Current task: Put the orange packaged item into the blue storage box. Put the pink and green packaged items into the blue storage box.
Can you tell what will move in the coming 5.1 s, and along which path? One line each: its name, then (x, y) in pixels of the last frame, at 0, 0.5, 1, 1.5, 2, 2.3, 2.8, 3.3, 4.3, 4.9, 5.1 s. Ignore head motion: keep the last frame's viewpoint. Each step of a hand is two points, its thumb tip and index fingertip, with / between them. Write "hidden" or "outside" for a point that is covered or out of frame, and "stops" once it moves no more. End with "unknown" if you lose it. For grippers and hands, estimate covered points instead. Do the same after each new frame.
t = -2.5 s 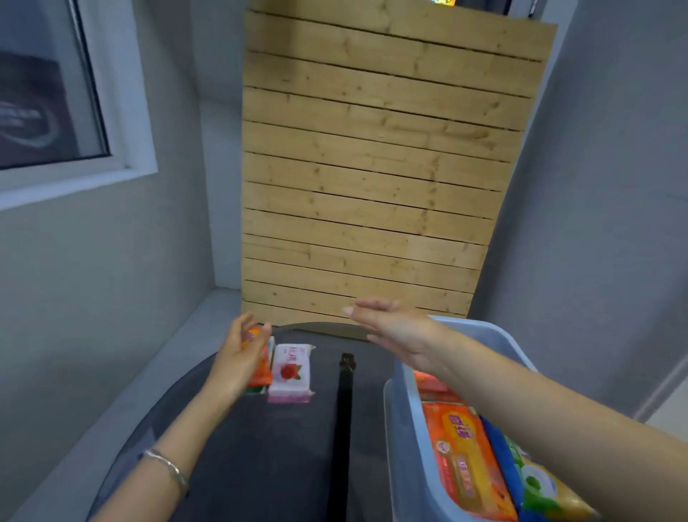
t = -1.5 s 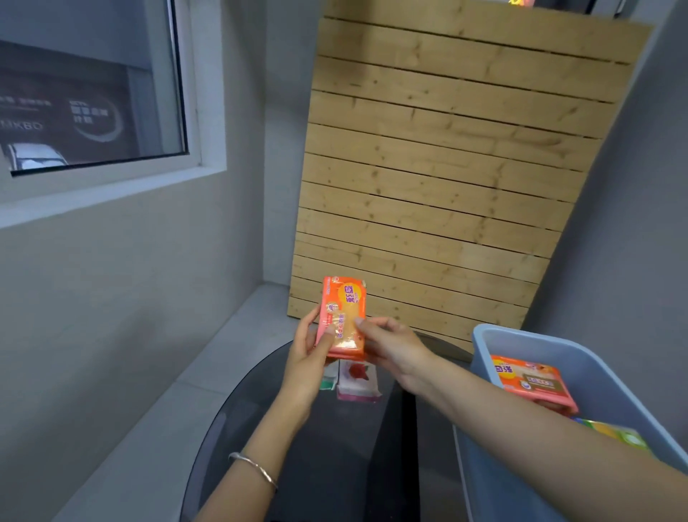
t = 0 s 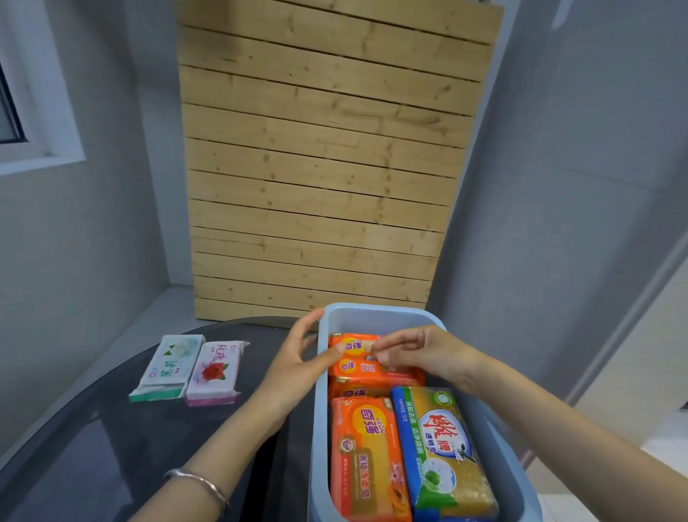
green and white soap packet: (169, 366) (169, 366) (169, 366) (169, 366) (169, 364) (172, 364) (143, 341) (271, 273) (365, 354) (364, 353) (163, 370)
pink rose soap packet: (215, 371) (215, 371) (215, 371) (215, 371) (213, 371) (213, 366) (196, 332) (335, 271) (413, 350) (412, 351) (234, 360)
left hand: (345, 343)/(328, 306) (352, 370)/(349, 359) (356, 360)/(342, 351) (202, 334)/(201, 337) (158, 358)/(160, 360) (166, 365)/(166, 359) (130, 347)/(132, 330) (261, 277)/(257, 250) (360, 338)/(357, 309) (357, 345)/(349, 304) (359, 356)/(341, 341)
right hand: (377, 355)/(370, 350) (374, 377)/(371, 363) (364, 361)/(376, 351) (264, 315)/(276, 301) (202, 374)/(226, 374) (200, 375)/(217, 374) (184, 342)/(210, 329) (334, 277)/(344, 264) (405, 353)/(418, 323) (415, 357)/(417, 325) (443, 367)/(423, 371)

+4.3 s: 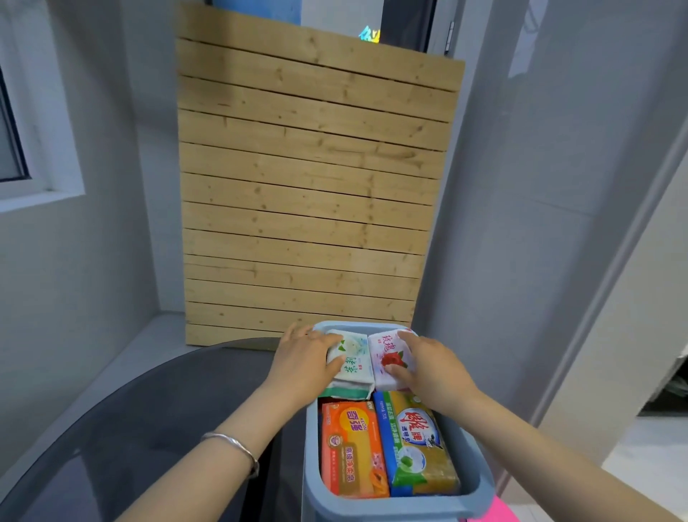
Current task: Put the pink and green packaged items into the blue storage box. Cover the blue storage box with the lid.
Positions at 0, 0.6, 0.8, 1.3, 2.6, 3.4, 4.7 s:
green and white soap packet: (349, 363) (348, 362) (173, 383) stops
pink rose soap packet: (391, 358) (390, 359) (234, 372) stops
blue storage box: (389, 425) (389, 425) (387, 431) (379, 428) (184, 466) outside outside
white lid with gray handle: hidden outside outside outside outside outside (448, 342)
left hand: (345, 349)/(343, 325) (342, 356)/(335, 321) (345, 365)/(329, 354) (345, 365)/(337, 342) (163, 375)/(156, 357) (406, 415)/(378, 370) (387, 317)/(392, 300)
right hand: (384, 361)/(396, 336) (392, 364)/(394, 337) (416, 371)/(401, 377) (402, 372)/(399, 366) (242, 401)/(251, 377) (450, 470)/(457, 418) (469, 373)/(469, 320)

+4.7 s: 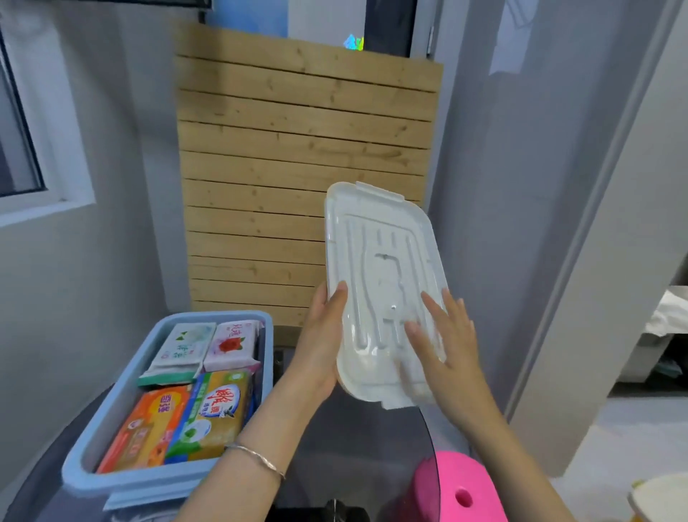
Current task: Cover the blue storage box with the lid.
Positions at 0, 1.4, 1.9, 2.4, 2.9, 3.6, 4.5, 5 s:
blue storage box: (177, 414) (177, 414) (154, 499) (254, 445) (283, 388) (278, 387) (267, 396) (258, 397)
white lid with gray handle: (385, 293) (194, 376) (198, 388) (261, 360) (291, 332) (290, 331) (274, 337) (265, 334)
left hand: (349, 283)/(356, 272) (131, 364)/(152, 355) (141, 379)/(159, 381) (227, 367)/(213, 360) (294, 342)/(239, 361) (221, 323)/(226, 327) (188, 330)/(192, 327) (215, 326)/(201, 301)
right hand: (405, 318)/(417, 284) (245, 367)/(241, 354) (255, 381)/(248, 369) (347, 331)/(341, 340) (361, 347)/(355, 351) (363, 344)/(368, 326) (325, 332)/(344, 319) (304, 355)/(325, 320)

